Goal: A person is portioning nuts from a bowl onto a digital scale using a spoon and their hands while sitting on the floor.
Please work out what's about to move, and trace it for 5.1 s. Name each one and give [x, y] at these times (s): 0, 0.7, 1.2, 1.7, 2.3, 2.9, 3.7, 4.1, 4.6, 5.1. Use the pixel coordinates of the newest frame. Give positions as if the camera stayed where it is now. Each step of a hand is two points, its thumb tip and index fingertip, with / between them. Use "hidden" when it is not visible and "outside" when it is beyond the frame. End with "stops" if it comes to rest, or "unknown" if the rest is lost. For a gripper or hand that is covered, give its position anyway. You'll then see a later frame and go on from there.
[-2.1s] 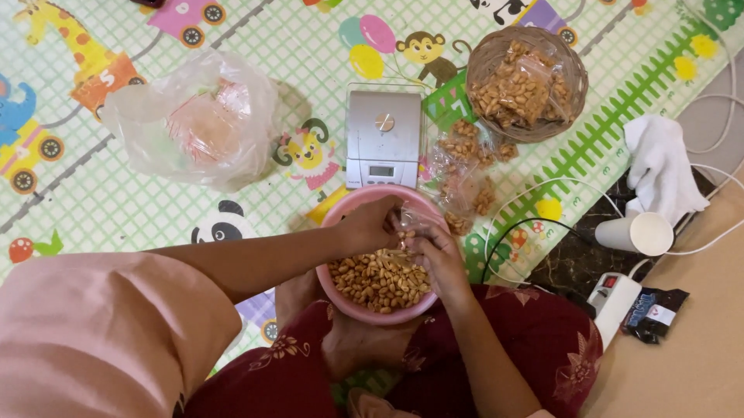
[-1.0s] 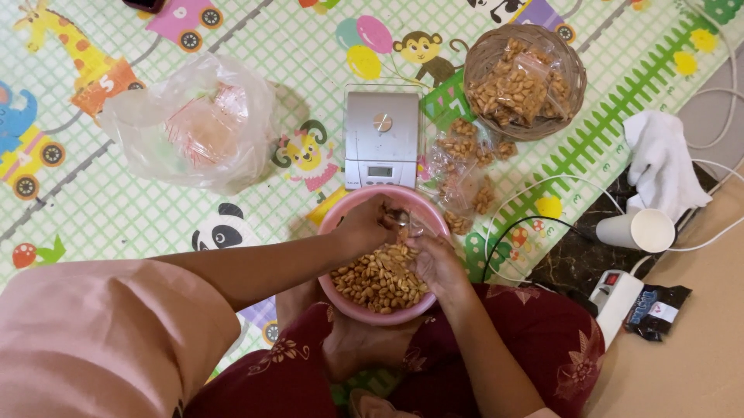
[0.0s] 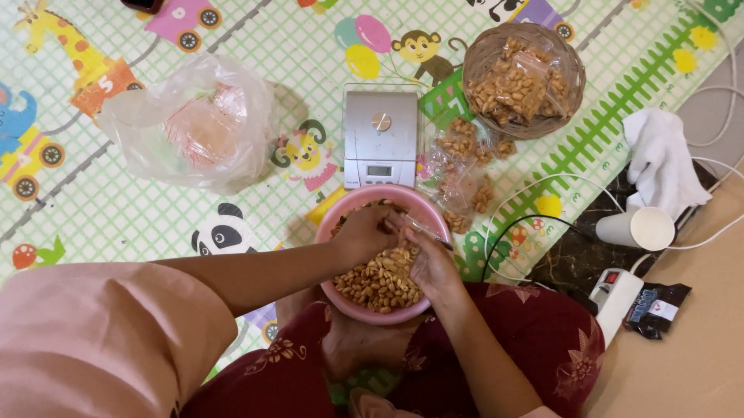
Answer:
small clear zip bag of nuts: [405, 242] [400, 251] [398, 253] [396, 248] [374, 244] [365, 240] [369, 241] [369, 239] [385, 236] [382, 204]
left hand: [398, 244]/[402, 230] [391, 245]/[397, 230] [391, 248]/[399, 232] [392, 246]/[394, 234] [368, 230]/[376, 227] [358, 231]/[365, 226] [359, 230]/[368, 227] [359, 228]/[368, 224] [364, 228]/[372, 223] [354, 221]/[357, 200]
right hand: [396, 222]/[409, 230] [410, 233]/[410, 231] [411, 235]/[410, 234] [399, 232]/[400, 237] [443, 181]/[435, 183] [437, 167]/[424, 162] [423, 174]/[424, 171] [426, 175]/[430, 172] [408, 239]/[410, 232] [415, 192]/[413, 186]

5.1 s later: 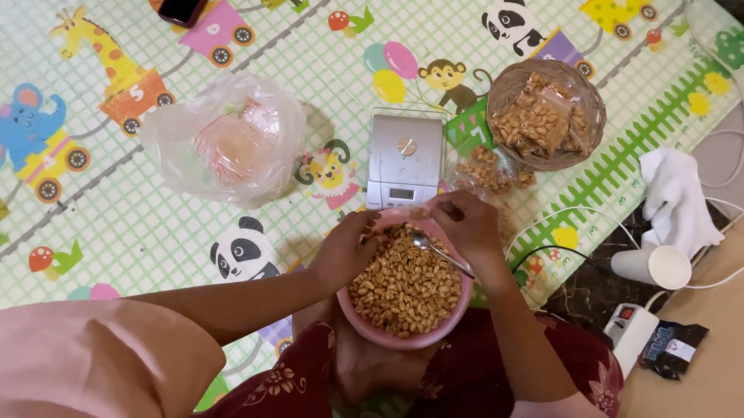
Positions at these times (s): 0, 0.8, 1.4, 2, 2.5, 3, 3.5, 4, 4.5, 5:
small clear zip bag of nuts: [401, 222] [416, 145] [416, 145] [416, 145] [416, 145] [420, 213] [422, 289] [413, 276] [407, 275] [404, 284]
left hand: [375, 238]/[378, 216] [371, 250]/[372, 235] [372, 256]/[370, 253] [370, 260]/[373, 255] [369, 259]/[374, 252] [392, 240]/[377, 195] [411, 288]/[421, 284] [402, 278]/[407, 275] [410, 290]/[409, 282] [402, 291]/[408, 289]
right hand: [434, 211]/[433, 206] [449, 204]/[449, 183] [450, 255]/[450, 261] [444, 253]/[440, 247] [445, 192]/[428, 184] [446, 217]/[443, 203] [435, 295]/[435, 281] [411, 280]/[422, 252] [414, 281]/[416, 278] [417, 280]/[419, 275]

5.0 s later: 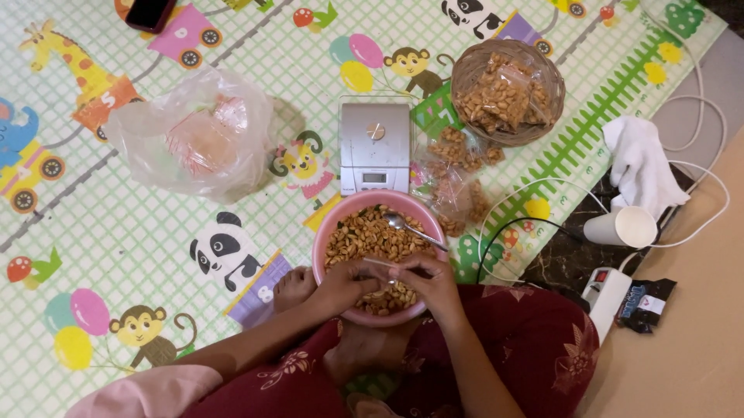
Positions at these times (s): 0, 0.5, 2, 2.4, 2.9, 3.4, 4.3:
small clear zip bag of nuts: [382, 276] [382, 282] [385, 296] [385, 299] [385, 298] [391, 296] [387, 262]
left hand: [382, 284]/[388, 282] [384, 291]/[389, 287] [391, 287]/[384, 307] [386, 293]/[390, 304] [386, 288]/[387, 303] [392, 289]/[397, 287] [389, 272]/[387, 253]
right hand: [396, 272]/[398, 268] [390, 272]/[391, 270] [384, 277]/[382, 268] [383, 280]/[381, 276] [384, 279]/[384, 276] [385, 275]/[398, 276] [382, 285]/[385, 263]

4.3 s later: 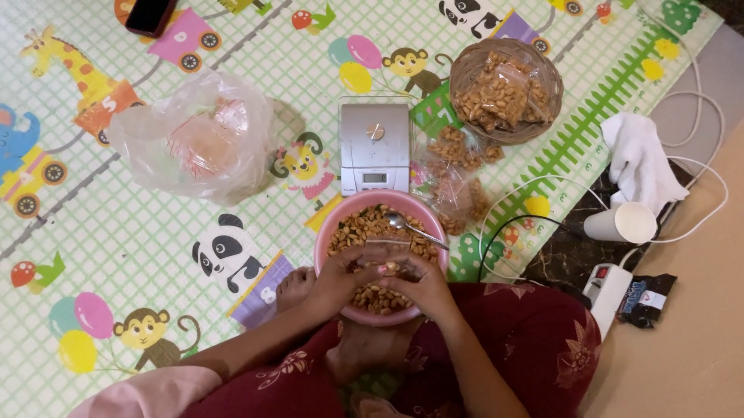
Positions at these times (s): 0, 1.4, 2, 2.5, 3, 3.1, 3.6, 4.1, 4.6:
small clear zip bag of nuts: [386, 261] [394, 259] [391, 262] [394, 259] [512, 208] [517, 208] [504, 210] [519, 177] [526, 91]
left hand: [389, 271]/[386, 252] [387, 281]/[382, 264] [389, 281]/[383, 269] [397, 279]/[389, 264] [341, 299]/[324, 268] [341, 301]/[325, 271] [339, 302]/[326, 270] [335, 297]/[326, 271] [331, 301]/[327, 276]
right hand: [382, 284]/[384, 262] [384, 267]/[392, 235] [399, 260]/[395, 257] [393, 278]/[393, 259] [514, 221]/[517, 211] [521, 221]/[528, 210] [512, 222]/[517, 211] [531, 193]/[541, 185] [549, 102]/[557, 98]

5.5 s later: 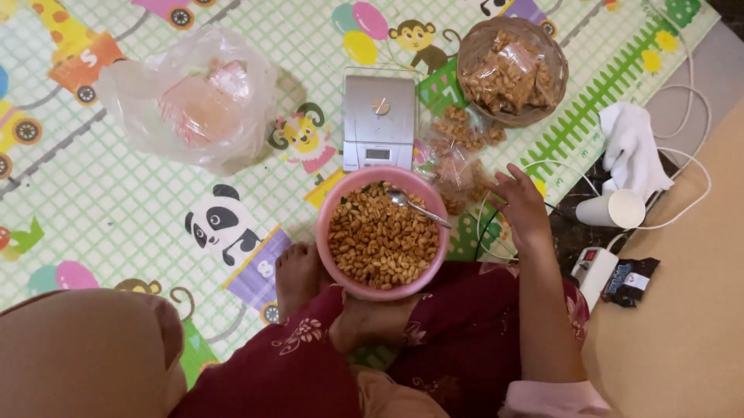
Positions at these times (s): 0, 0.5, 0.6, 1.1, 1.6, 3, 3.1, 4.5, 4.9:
empty clear zip bag: hidden hidden hidden [448, 177] [438, 182] [392, 230] [392, 230] [393, 223] [393, 223]
left hand: [325, 273]/[315, 252] [323, 275]/[313, 252] [324, 275]/[314, 250] [420, 236]/[437, 229] [409, 235]/[411, 225] [387, 231]/[384, 240] [386, 230]/[382, 240] [394, 227]/[395, 223] [393, 233]/[392, 226]
right hand: [505, 179]/[511, 167] [438, 228]/[437, 215] [440, 227]/[437, 214] [448, 189]/[455, 176] [442, 204]/[450, 180] [400, 232]/[406, 249] [401, 233]/[409, 251] [409, 226]/[406, 221] [406, 232]/[405, 231]

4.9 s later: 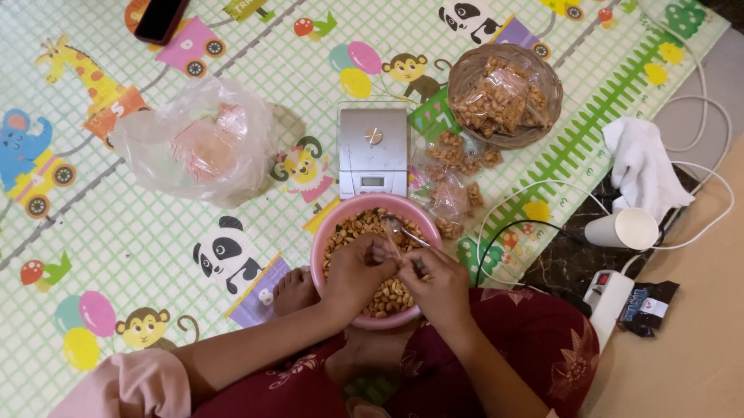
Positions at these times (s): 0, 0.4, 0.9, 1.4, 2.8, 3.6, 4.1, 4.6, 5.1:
empty clear zip bag: [393, 253] [393, 254] [392, 256] [392, 261] [391, 240] [391, 256] [393, 255] [403, 267] [401, 258]
left hand: [393, 264]/[392, 256] [397, 265]/[394, 258] [388, 258]/[392, 262] [387, 262]/[391, 269] [385, 250]/[388, 255] [388, 254]/[392, 261] [389, 263]/[385, 262] [398, 264]/[403, 274] [397, 254]/[401, 265]
right hand: [407, 262]/[406, 261] [409, 260]/[403, 260] [398, 266]/[396, 244] [403, 263]/[397, 257] [401, 248]/[398, 236] [406, 259]/[397, 249] [401, 283]/[405, 276] [414, 262]/[412, 275] [407, 253]/[408, 268]

